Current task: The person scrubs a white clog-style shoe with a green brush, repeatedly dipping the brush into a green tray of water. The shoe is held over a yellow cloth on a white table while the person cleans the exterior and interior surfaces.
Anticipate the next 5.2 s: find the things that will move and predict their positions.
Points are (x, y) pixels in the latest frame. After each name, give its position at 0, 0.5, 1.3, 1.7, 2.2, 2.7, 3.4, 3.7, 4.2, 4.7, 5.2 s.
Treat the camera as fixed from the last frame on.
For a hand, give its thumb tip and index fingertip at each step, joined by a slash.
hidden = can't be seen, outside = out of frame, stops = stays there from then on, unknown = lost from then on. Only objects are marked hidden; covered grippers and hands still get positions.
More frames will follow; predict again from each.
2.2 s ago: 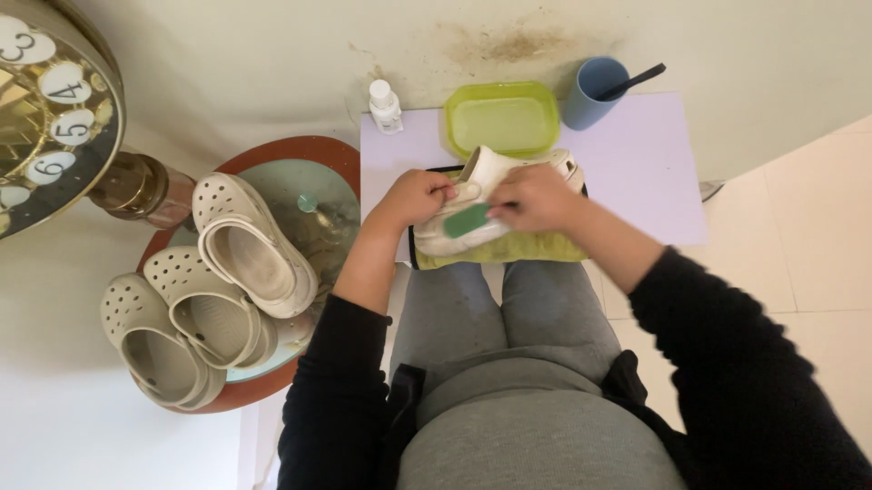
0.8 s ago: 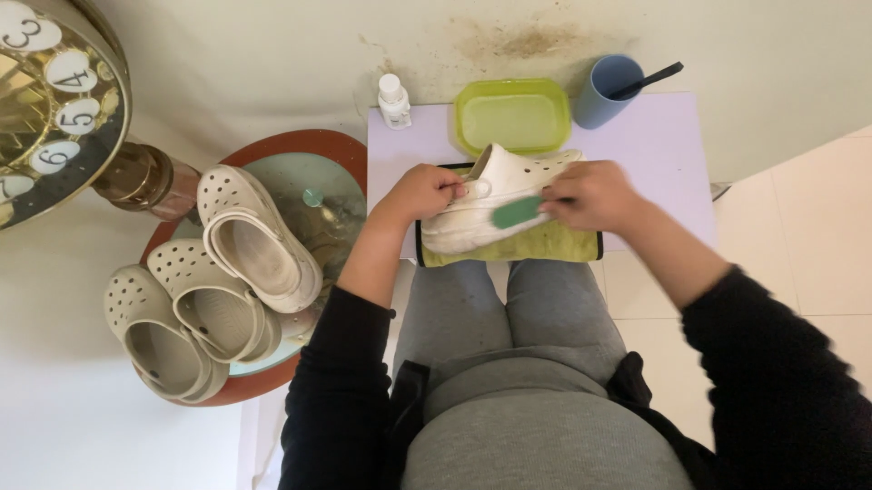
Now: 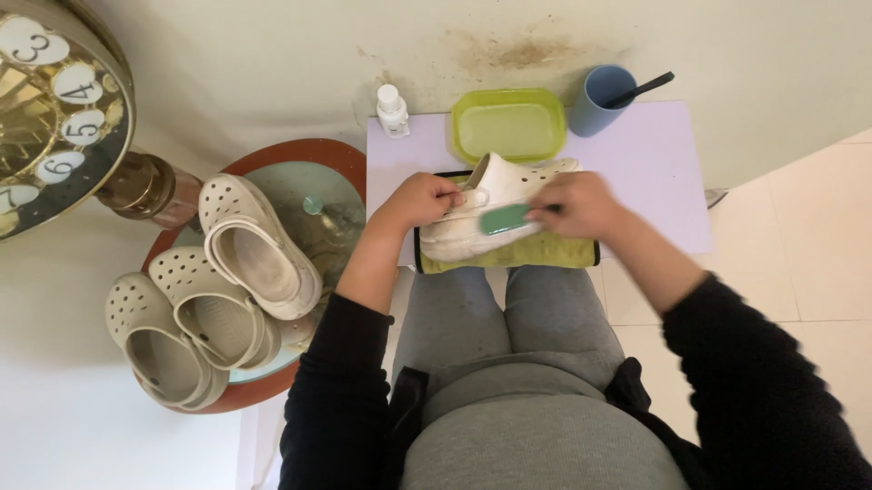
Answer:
green scrub brush: (510, 216) (533, 212) (554, 211) (542, 217) (540, 216) (538, 216) (518, 220) (495, 226) (513, 222) (571, 200) (532, 213)
right hand: (529, 217)/(533, 210) (554, 214)/(560, 206) (573, 213)/(577, 204) (563, 218)/(569, 211) (562, 216)/(569, 209) (561, 215)/(568, 210) (541, 220)/(545, 213) (519, 228)/(523, 220) (533, 224)/(538, 215) (596, 201)/(606, 193) (555, 215)/(559, 207)

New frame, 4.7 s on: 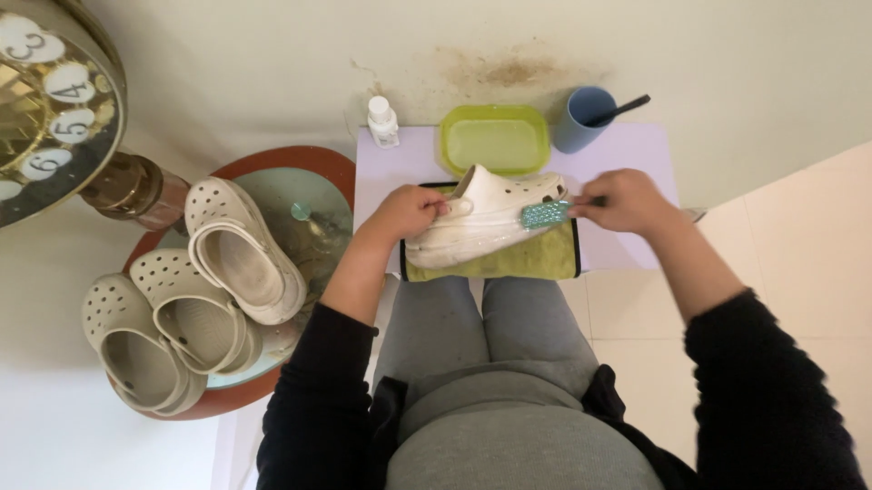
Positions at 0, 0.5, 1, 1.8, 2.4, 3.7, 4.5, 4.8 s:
green scrub brush: (550, 212) (513, 224) (488, 234) (520, 220) (513, 224) (487, 226) (531, 216) (519, 216)
right hand: (574, 214)/(583, 206) (535, 226)/(539, 218) (509, 236)/(516, 227) (538, 223)/(545, 216) (529, 229)/(535, 219) (505, 230)/(510, 223) (552, 216)/(557, 213) (542, 215)/(548, 213)

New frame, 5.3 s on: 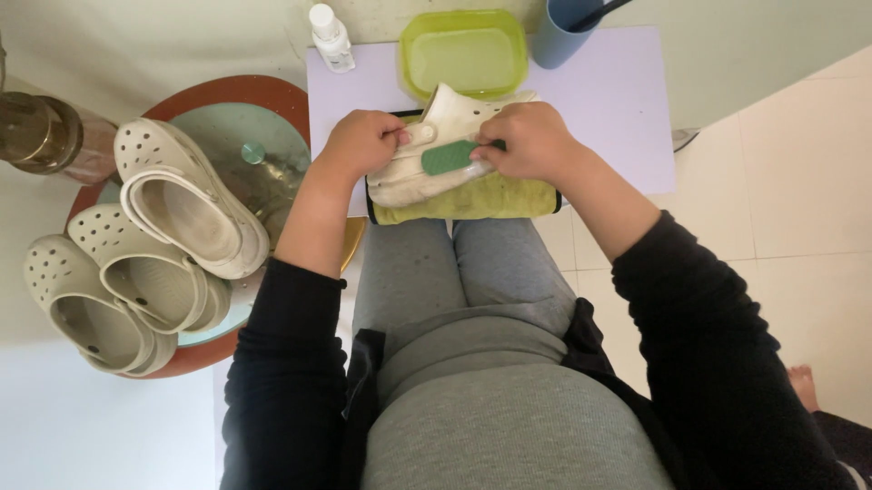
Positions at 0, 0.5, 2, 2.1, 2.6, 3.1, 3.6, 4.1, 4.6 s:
green scrub brush: (454, 157) (449, 160) (511, 136) (467, 156) (524, 128) (513, 139) (451, 171) (478, 174) (483, 163)
right hand: (478, 155)/(487, 149) (470, 158)/(489, 161) (535, 135)/(539, 122) (490, 156)/(489, 146) (549, 130)/(558, 119) (536, 137)/(542, 126) (480, 169)/(481, 162) (500, 172)/(504, 162) (505, 156)/(511, 149)

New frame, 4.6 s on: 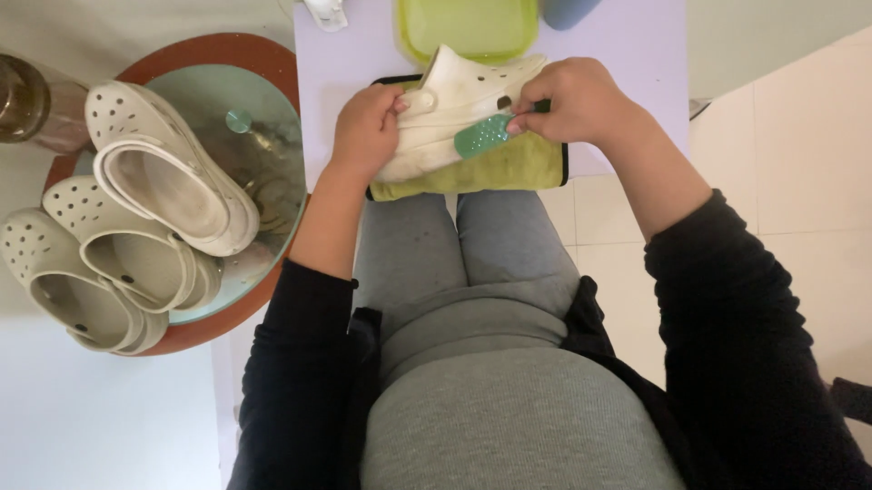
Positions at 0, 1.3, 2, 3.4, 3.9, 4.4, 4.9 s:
green scrub brush: (488, 133) (538, 102) (497, 128) (436, 160) (465, 134) (542, 106) (551, 109)
right hand: (512, 126)/(518, 119) (563, 100)/(572, 97) (519, 123)/(524, 111) (455, 158)/(467, 153) (482, 134)/(490, 127) (563, 104)/(573, 93) (570, 108)/(584, 96)

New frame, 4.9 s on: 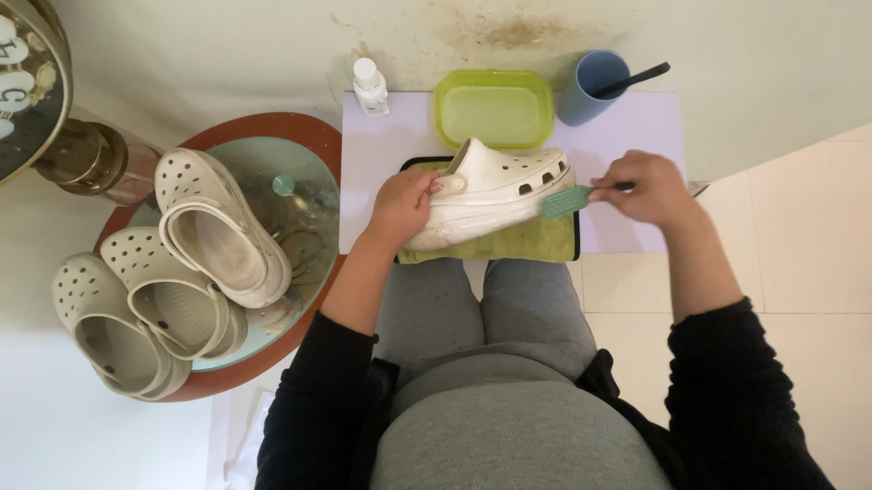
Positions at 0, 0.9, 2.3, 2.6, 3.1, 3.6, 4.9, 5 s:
green scrub brush: (571, 199) (505, 224) (585, 173) (521, 203) (565, 168) (585, 165) (573, 164) (583, 158)
right hand: (588, 199)/(601, 190) (523, 218)/(530, 213) (605, 170)/(612, 165) (535, 196)/(541, 188) (581, 163)/(588, 151) (603, 163)/(613, 154) (587, 164)/(596, 153) (594, 158)/(604, 148)

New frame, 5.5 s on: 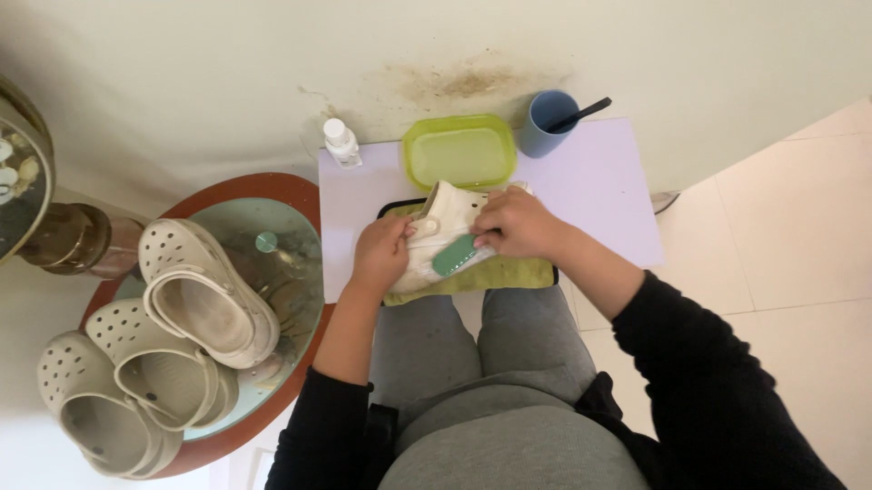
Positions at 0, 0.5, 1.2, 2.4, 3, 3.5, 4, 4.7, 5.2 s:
white clog shoe: (450, 230) (458, 234) (456, 233) (461, 235) (467, 239) (469, 241) (472, 245) (468, 243) (466, 240)
green scrub brush: (458, 252) (570, 175) (535, 231) (545, 223) (550, 209) (547, 207) (550, 238) (550, 203) (509, 229)
left hand: (403, 234)/(412, 222) (402, 235)/(411, 223) (400, 234)/(408, 223) (402, 242)/(409, 232) (413, 248)/(413, 243) stops
right hand: (472, 247)/(479, 239) (588, 180)/(591, 174) (535, 264)/(536, 264) (545, 259)/(551, 256) (557, 236)/(560, 240) (553, 232)/(555, 234) (552, 274)/(557, 276) (545, 233)/(552, 234) (512, 272)/(517, 250)

